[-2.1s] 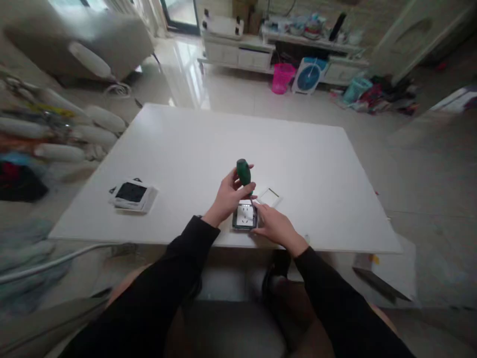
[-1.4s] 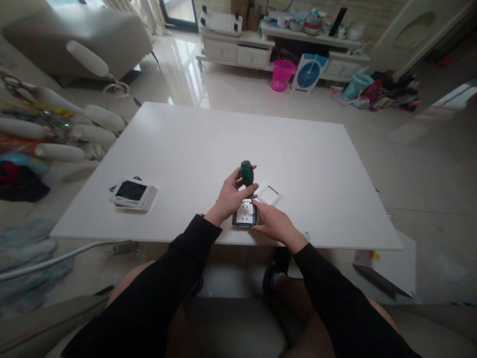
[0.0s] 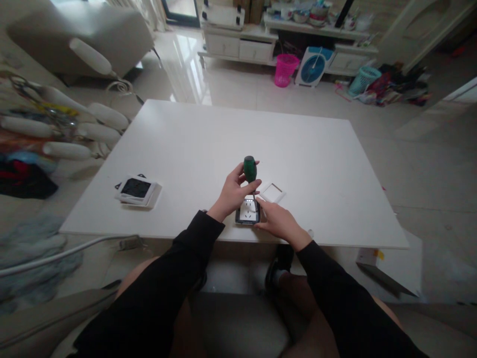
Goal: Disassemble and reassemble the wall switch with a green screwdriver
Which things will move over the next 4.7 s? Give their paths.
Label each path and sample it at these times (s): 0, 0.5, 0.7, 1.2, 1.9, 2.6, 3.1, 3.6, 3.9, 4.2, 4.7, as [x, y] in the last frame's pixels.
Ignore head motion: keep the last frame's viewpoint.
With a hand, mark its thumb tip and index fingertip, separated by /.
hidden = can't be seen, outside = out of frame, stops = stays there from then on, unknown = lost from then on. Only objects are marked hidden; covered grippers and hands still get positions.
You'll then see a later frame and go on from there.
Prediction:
green screwdriver: [250, 173] [254, 175] [257, 178] [261, 181] [267, 189] [260, 191] [259, 194] [265, 199] [258, 192] [262, 193] [263, 198]
left hand: [264, 184]/[259, 164] [265, 185]/[262, 167] [269, 188]/[266, 169] [270, 192]/[271, 172] [270, 202]/[276, 187] [267, 186]/[265, 193] [260, 177]/[268, 191] [273, 193]/[276, 193] [259, 174]/[273, 185] [265, 175]/[269, 193] [273, 185]/[271, 194]
right hand: [256, 225]/[254, 201] [256, 225]/[254, 203] [256, 224]/[254, 201] [257, 224]/[255, 204] [256, 224]/[257, 210] [257, 225]/[257, 210] [257, 224]/[257, 208] [256, 223]/[257, 211] [256, 224]/[256, 208] [257, 224]/[256, 206] [256, 223]/[257, 211]

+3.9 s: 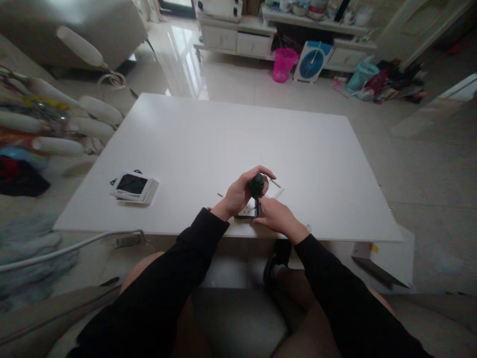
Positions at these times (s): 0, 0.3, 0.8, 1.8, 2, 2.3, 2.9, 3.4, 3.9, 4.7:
left hand: [259, 168]/[272, 179] [264, 169]/[268, 188] [273, 179]/[270, 189] [270, 170]/[275, 184] [274, 174]/[272, 191] [272, 171]/[273, 182] [275, 173]/[272, 183] [274, 172]/[271, 187] [275, 174]/[269, 184] [265, 162]/[272, 183]

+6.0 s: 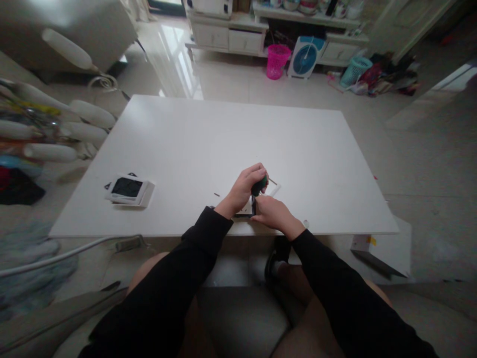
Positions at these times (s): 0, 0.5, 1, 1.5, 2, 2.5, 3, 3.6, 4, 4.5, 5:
left hand: [269, 170]/[266, 182] [261, 162]/[271, 178] [261, 163]/[267, 184] [266, 170]/[261, 187] [252, 158]/[265, 186] [272, 172]/[263, 186] [258, 159]/[262, 178] [270, 167]/[267, 186] [266, 161]/[271, 193] [277, 172]/[271, 187] [264, 166]/[266, 186]

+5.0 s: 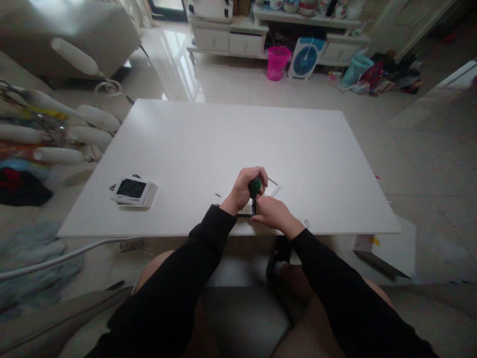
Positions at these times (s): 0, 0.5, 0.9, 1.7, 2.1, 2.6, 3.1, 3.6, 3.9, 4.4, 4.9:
green screwdriver: [255, 187] [263, 188] [254, 187] [264, 188] [257, 187] [262, 186] [260, 193] [254, 187] [252, 187] [211, 168] [216, 177]
left hand: [262, 166]/[264, 186] [262, 164]/[267, 190] [262, 166]/[261, 187] [269, 167]/[267, 189] [268, 172]/[262, 185] [273, 174]/[269, 191] [274, 176]/[265, 197] [263, 168]/[258, 193] [262, 170]/[258, 194] [205, 137]/[213, 168] [219, 158]/[221, 180]
right hand: [252, 218]/[254, 204] [250, 218]/[254, 207] [251, 218]/[253, 203] [252, 217]/[255, 207] [252, 218]/[253, 203] [250, 218]/[253, 205] [250, 217]/[252, 207] [251, 219]/[251, 201] [251, 219]/[251, 201] [256, 218]/[252, 196] [255, 218]/[252, 193]

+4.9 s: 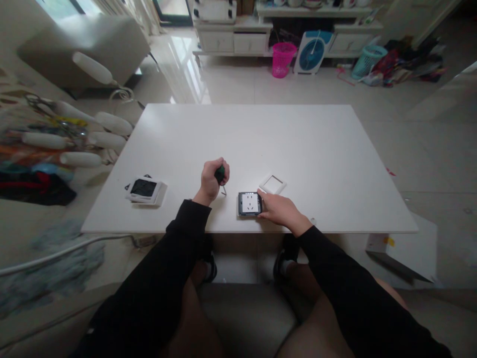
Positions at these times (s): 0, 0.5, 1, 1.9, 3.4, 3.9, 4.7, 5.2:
green screwdriver: [221, 175] [230, 178] [218, 171] [192, 169] [198, 167] [198, 168] [196, 167] [202, 169]
small dark screw: [224, 194] [224, 194] [227, 195] [230, 200] [237, 196] [237, 197] [233, 198] [228, 200]
left hand: [223, 157]/[225, 178] [236, 161]/[234, 182] [215, 141]/[222, 170] [165, 129]/[189, 167] [175, 139]/[189, 163] [172, 138]/[188, 164] [175, 137]/[189, 162] [183, 137]/[195, 163]
right hand: [261, 216]/[257, 191] [260, 215]/[257, 191] [253, 208]/[255, 189] [234, 201]/[231, 190] [240, 196]/[237, 189] [239, 196]/[236, 189] [235, 198]/[233, 189] [250, 218]/[248, 195]

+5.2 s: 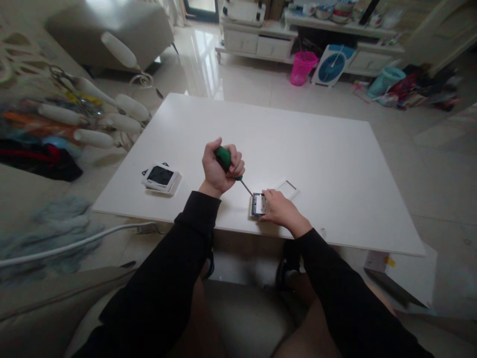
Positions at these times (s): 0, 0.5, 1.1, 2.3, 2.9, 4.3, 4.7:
green screwdriver: [229, 165] [231, 166] [240, 170] [254, 175] [259, 179] stops
left hand: [215, 132]/[225, 158] [219, 133]/[227, 162] [239, 137]/[241, 170] [265, 153]/[261, 179] [271, 161]/[266, 186] [268, 161]/[264, 185] [270, 164]/[265, 187]

